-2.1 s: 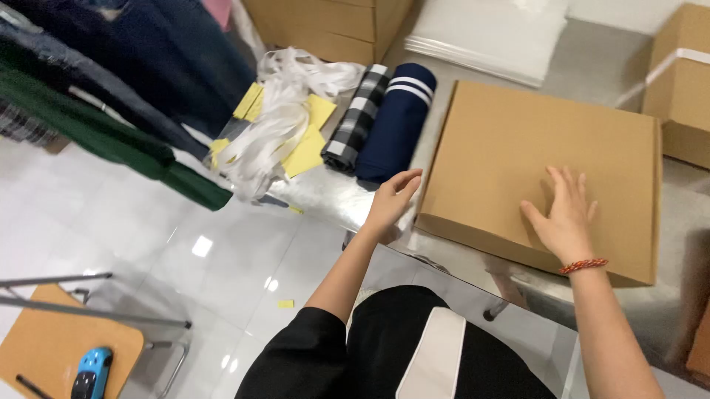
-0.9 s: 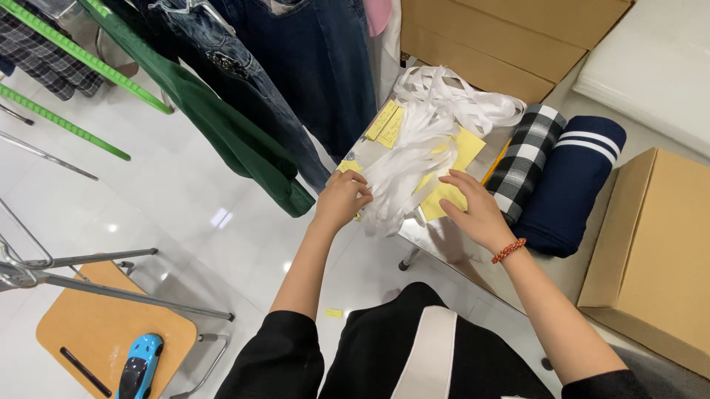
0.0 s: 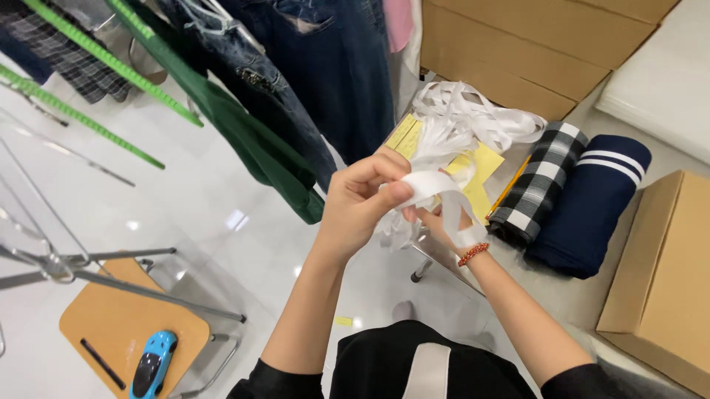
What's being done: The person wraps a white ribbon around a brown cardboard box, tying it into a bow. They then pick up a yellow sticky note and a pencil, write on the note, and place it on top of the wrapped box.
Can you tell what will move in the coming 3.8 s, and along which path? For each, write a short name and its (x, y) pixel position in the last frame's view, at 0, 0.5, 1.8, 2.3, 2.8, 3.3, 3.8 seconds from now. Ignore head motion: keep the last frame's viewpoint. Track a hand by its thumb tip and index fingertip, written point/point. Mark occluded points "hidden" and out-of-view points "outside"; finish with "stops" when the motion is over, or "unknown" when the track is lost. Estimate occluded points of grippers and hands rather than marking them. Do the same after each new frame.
white ribbon strip: (438, 191) (337, 317) (395, 369) outside outside (440, 397) outside
left hand: (416, 188)/(414, 193) (282, 271)/(293, 261) outside outside outside outside/(437, 375) outside
right hand: (407, 201)/(428, 183) (381, 318)/(365, 313) (477, 378)/(475, 370) (491, 365)/(436, 351) (455, 355)/(431, 330) outside/(432, 365) outside/(473, 389)

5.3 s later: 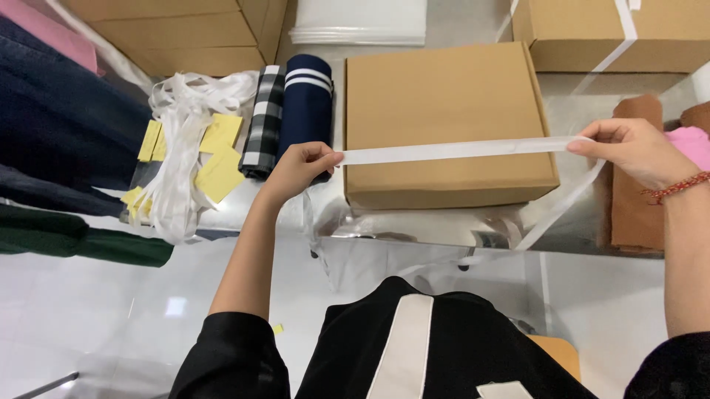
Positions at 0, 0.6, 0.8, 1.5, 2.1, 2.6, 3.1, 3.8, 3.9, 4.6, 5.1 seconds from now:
brown cardboard box: (444, 122) (444, 122) (444, 122) (444, 122) (440, 141) (498, 140) (467, 65) (448, 72) stops
white ribbon strip: (455, 150) (468, 121) (453, 113) (440, 124) (438, 133) (307, 176) (317, 156) (337, 164) (336, 162) (539, 157) (543, 148)
left hand: (341, 154)/(330, 169) (352, 143)/(349, 148) (339, 126)/(329, 138) (335, 124)/(335, 135) (335, 139)/(344, 150) (320, 127)/(332, 131) (313, 103)/(321, 111) (324, 129)/(330, 126) (321, 129)/(330, 125) (336, 159)/(337, 159) (340, 156)/(340, 160)
right hand: (571, 147)/(573, 150) (579, 101)/(591, 122) (569, 104)/(570, 109) (542, 119)/(535, 127) (538, 140)/(531, 142) (586, 108)/(577, 107) (574, 84)/(597, 88) (562, 125)/(555, 124) (546, 130)/(539, 124) (541, 171)/(523, 160) (521, 194)/(522, 172)

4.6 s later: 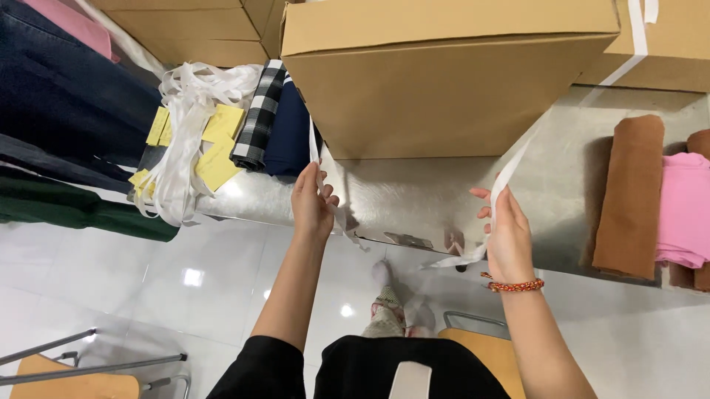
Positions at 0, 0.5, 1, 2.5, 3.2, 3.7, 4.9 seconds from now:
white ribbon strip: (508, 177) (514, 168) (447, 176) (395, 184) (397, 167) (407, 183) (403, 167)
left hand: (315, 162)/(318, 161) (321, 158)/(324, 161) (340, 165)/(342, 159) (431, 189)/(421, 220) (389, 208)/(413, 194) (383, 203)/(398, 184) outside
right hand: (507, 191)/(496, 177) (483, 213)/(489, 190) (389, 220)/(411, 195) (433, 186)/(438, 194) (402, 163)/(410, 179) (414, 184)/(423, 186) (415, 172)/(421, 185)

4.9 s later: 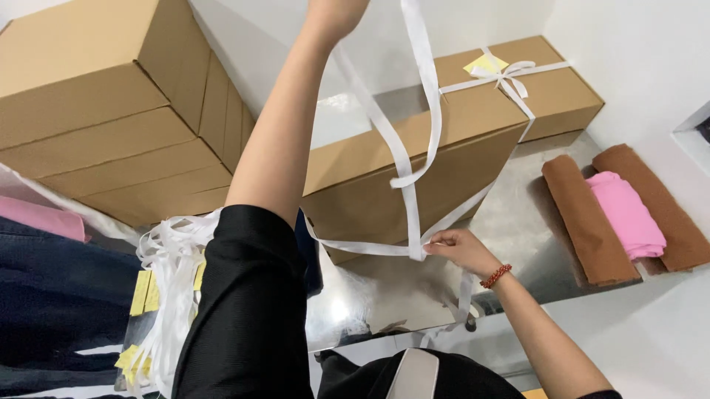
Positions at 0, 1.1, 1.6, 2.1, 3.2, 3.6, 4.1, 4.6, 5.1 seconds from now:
white ribbon strip: (416, 246) (400, 237) (420, 233) (439, 207) (418, 241) (418, 245) (421, 241) (424, 230) (415, 207)
left hand: (356, 3)/(351, 1) (350, 243)/(360, 249) (327, 238)/(333, 243) (349, 226)/(352, 232) (411, 236)/(409, 231) (398, 240)/(406, 259) (428, 201)/(412, 200) (410, 135)/(391, 143) (396, 121)/(375, 128)
right hand: (423, 247)/(432, 256) (426, 231)/(429, 231) (450, 205)/(448, 212) (496, 176)/(491, 178) (439, 233)/(433, 242) (441, 229)/(436, 239) (441, 227)/(436, 235) (433, 236)/(427, 241) (415, 236)/(415, 242)

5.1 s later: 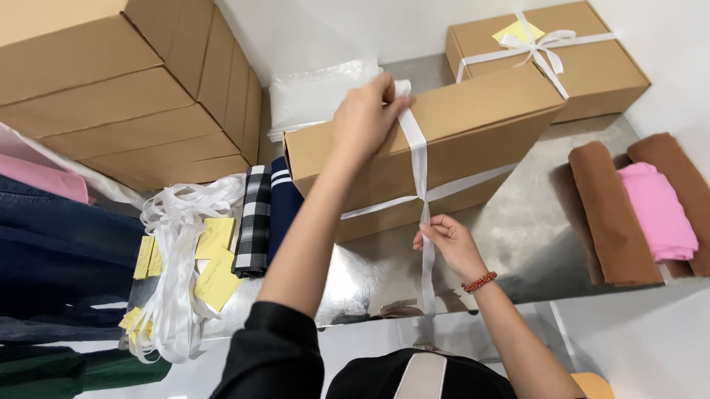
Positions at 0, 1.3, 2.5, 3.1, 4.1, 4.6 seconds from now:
brown cardboard box: (419, 155) (419, 151) (469, 131) (434, 213) (431, 223) (431, 223)
white ribbon strip: (424, 196) (411, 197) (406, 204) (426, 160) (424, 218) (421, 221)
left hand: (409, 100)/(385, 107) (423, 165)/(415, 95) (373, 186)/(392, 63) (413, 254)/(434, 175) (424, 298)/(432, 281) (422, 279)/(426, 262)
right hand: (422, 225)/(421, 231) (410, 239)/(409, 244) (471, 122)/(450, 119) (473, 41)/(436, 40) (447, 309)/(430, 307) (447, 265)/(438, 260)

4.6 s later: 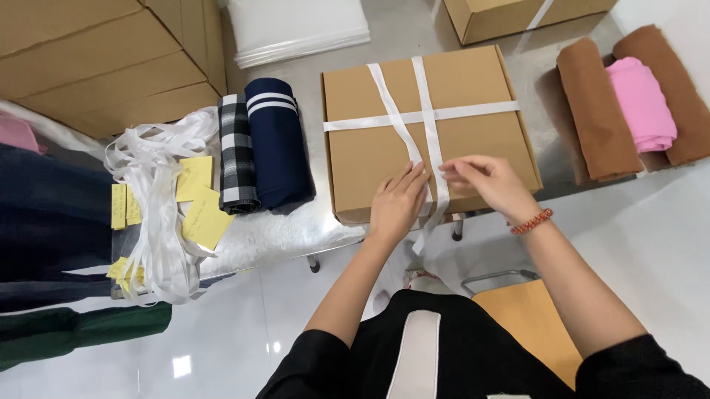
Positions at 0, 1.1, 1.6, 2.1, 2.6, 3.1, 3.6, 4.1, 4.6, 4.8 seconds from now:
white ribbon strip: (427, 116) (404, 114) (407, 107) (421, 117) (423, 126) (424, 119) (423, 122) (425, 124) (424, 128) (422, 129)
left hand: (424, 189)/(427, 172) (410, 129)/(390, 109) (409, 128)/(398, 104) (412, 128)/(392, 103) (420, 129)/(403, 105) (419, 129)/(410, 99) (415, 134)/(416, 116) (419, 129)/(415, 109) (419, 133)/(411, 99) (419, 132)/(410, 98)
right hand: (453, 165)/(442, 164) (373, 52)/(385, 40) outside (429, 85)/(423, 60) (420, 60)/(410, 60) (424, 46)/(410, 46) (431, 105)/(421, 100) (461, 163)/(443, 159) (410, 79)/(409, 78) (404, 51)/(402, 52)

